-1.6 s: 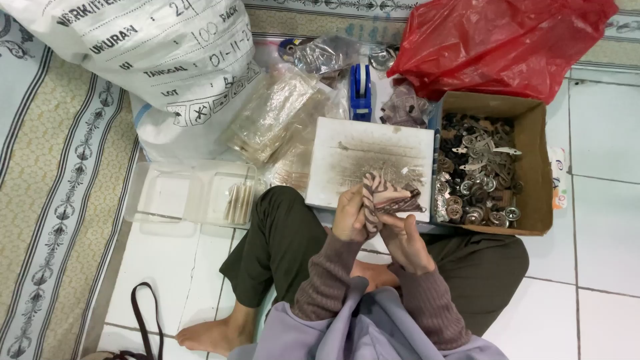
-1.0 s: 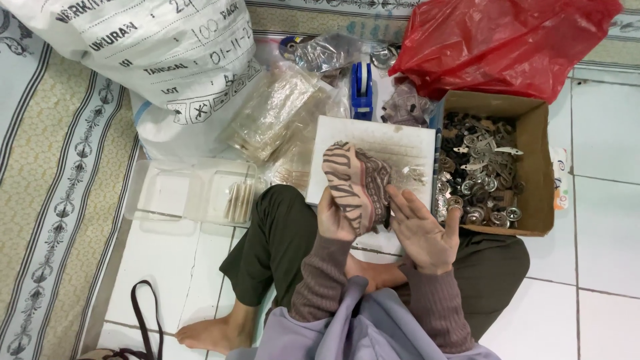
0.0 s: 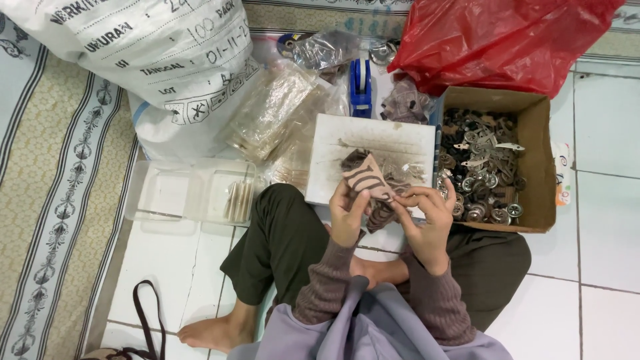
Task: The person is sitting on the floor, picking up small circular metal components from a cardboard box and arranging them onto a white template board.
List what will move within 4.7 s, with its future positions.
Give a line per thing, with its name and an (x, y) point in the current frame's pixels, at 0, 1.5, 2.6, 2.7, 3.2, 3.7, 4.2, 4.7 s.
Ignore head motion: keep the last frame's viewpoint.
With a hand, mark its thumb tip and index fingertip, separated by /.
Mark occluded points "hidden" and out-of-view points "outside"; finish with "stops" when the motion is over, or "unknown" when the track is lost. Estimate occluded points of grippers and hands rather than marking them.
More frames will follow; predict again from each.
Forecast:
patterned brown and pink cloth: (371, 184) (372, 186) (362, 181) (364, 185) (371, 186) (386, 189) (376, 186) (388, 183)
left hand: (367, 189)/(367, 190) (357, 192)/(358, 194) (346, 186)/(353, 195) (349, 187)/(355, 193) (366, 198)/(371, 169) (395, 214)/(406, 223) (359, 198)/(367, 172) (398, 217)/(399, 211)
right hand: (392, 201)/(397, 200) (393, 200)/(401, 200) (487, 190)/(437, 162) (481, 192)/(429, 162) (411, 227)/(405, 175) (427, 230)/(423, 166) (471, 249)/(457, 175) (440, 252)/(403, 189)

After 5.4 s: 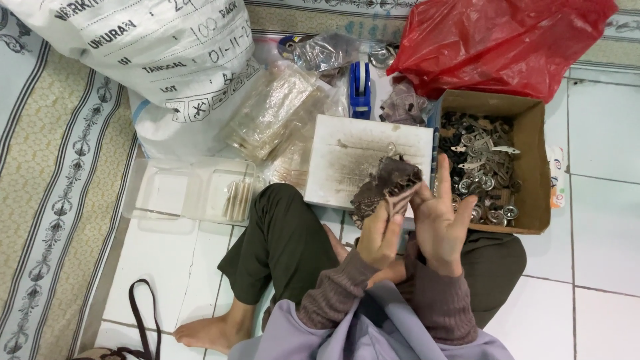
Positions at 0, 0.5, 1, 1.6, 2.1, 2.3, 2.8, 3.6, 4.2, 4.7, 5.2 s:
patterned brown and pink cloth: (389, 186) (380, 188) (387, 178) (379, 189) (379, 190) (378, 190) (395, 202) (392, 211) (361, 175) (403, 186) (416, 188)
left hand: (403, 210)/(413, 199) (355, 196)/(367, 177) (384, 206)/(396, 184) (353, 193)/(369, 190) (356, 199)/(368, 181) (356, 198)/(371, 183) (378, 206)/(389, 195) (371, 206)/(375, 210) (361, 208)/(362, 219) (326, 226)/(391, 171) (325, 206)/(398, 181)
right hand: (476, 204)/(440, 159) (504, 200)/(448, 160) (447, 235)/(413, 185) (509, 208)/(470, 164) (494, 194)/(443, 170) (488, 199)/(434, 176) (411, 203)/(418, 200) (415, 215)/(411, 230) (414, 207)/(394, 202) (447, 199)/(421, 183) (402, 214)/(406, 194)

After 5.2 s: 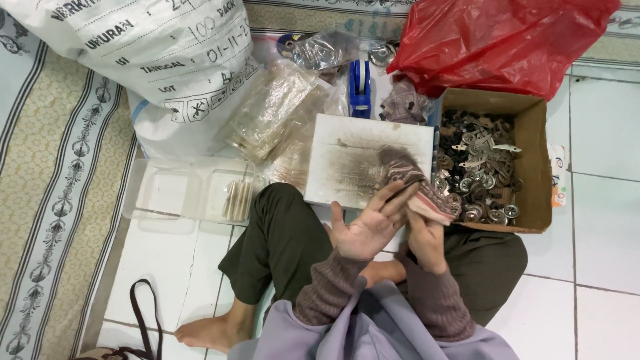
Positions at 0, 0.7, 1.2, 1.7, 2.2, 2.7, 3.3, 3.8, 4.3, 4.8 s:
patterned brown and pink cloth: (418, 187) (418, 188) (430, 183) (419, 195) (409, 191) (426, 188) (399, 191) (417, 189) (381, 182) (392, 189)
left hand: (326, 204)/(400, 179) (320, 211)/(388, 181) (325, 209)/(392, 186) (342, 227)/(405, 192) (353, 236)/(405, 191) (335, 208)/(391, 183) (366, 232)/(407, 205) (338, 199)/(396, 191) (393, 206)/(391, 217) (386, 201)/(382, 221)
right hand: (404, 213)/(408, 193) (450, 180)/(429, 187) (435, 212)/(433, 200) (415, 197)/(402, 203) (428, 186)/(421, 205) (447, 201)/(447, 184) (415, 191)/(406, 205) (445, 180)/(430, 172) (399, 204)/(383, 205) (415, 203)/(404, 206)

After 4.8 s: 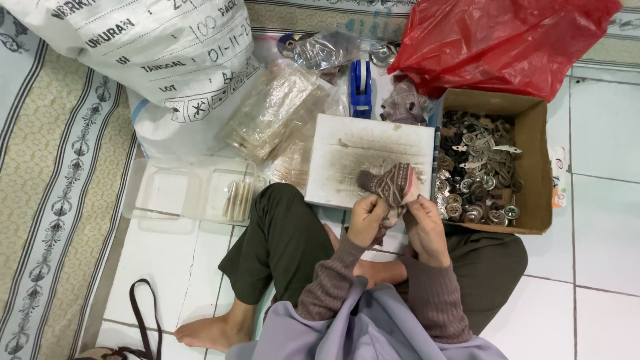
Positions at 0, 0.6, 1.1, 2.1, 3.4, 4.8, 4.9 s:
patterned brown and pink cloth: (391, 187) (389, 210) (372, 192) (413, 89) (399, 105) stops
left hand: (385, 198)/(381, 218) (384, 204)/(379, 198) (361, 194)/(355, 194) (410, 119)/(410, 93) (449, 196)/(452, 187) (440, 210)/(449, 184) (441, 212)/(449, 184)
right hand: (414, 200)/(403, 203) (397, 235)/(396, 198) (394, 218)/(377, 201) (425, 110)/(418, 92) (458, 199)/(460, 193) (462, 206)/(466, 197) (462, 205)/(466, 196)

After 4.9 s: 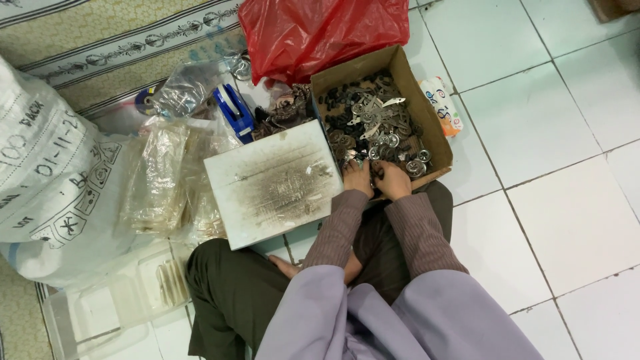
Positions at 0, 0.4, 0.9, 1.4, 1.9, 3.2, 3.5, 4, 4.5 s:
round metal component: hidden hidden hidden (382, 169) (381, 156) (310, 169) (310, 169) (311, 170) (306, 163)
left hand: (369, 188)/(364, 161) (364, 176)/(365, 164) (365, 169)/(363, 156) (364, 175)/(364, 162) (379, 161)/(376, 152) (308, 186)/(303, 173) (309, 186)/(303, 172) (306, 176)/(300, 168) (372, 160)/(368, 143)
right hand: (377, 179)/(377, 169) (379, 172)/(383, 164) (391, 164)/(395, 161) (381, 175)/(381, 170) (385, 159)/(389, 154) (312, 186)/(309, 174) (313, 186)/(309, 174) (328, 172)/(325, 159) (385, 152)/(392, 138)

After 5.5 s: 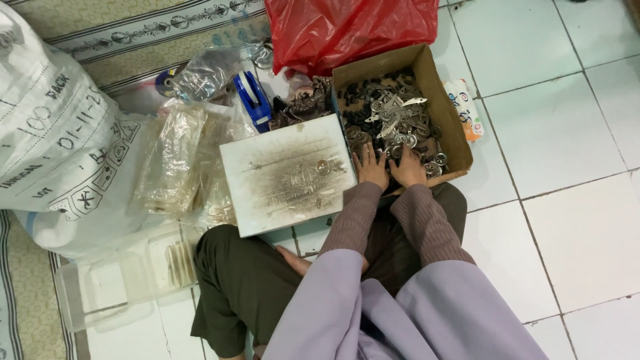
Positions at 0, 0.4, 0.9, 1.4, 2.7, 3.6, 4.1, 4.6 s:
round metal component: hidden (392, 156) (391, 154) (391, 152) (390, 153) (394, 155) (394, 155) (392, 175)
left hand: (385, 168)/(382, 152) (384, 167)/(380, 155) (386, 155)/(386, 144) (390, 155)/(384, 147) (385, 157)/(383, 152) (395, 165)/(389, 143) (397, 166)/(394, 146) (386, 181)/(392, 168)
right hand: (392, 160)/(406, 143) (389, 163)/(396, 147) (395, 156)/(399, 147) (395, 157)/(398, 148) (392, 159)/(394, 147) (401, 157)/(401, 154) (399, 154)/(397, 148) (400, 180)/(406, 177)

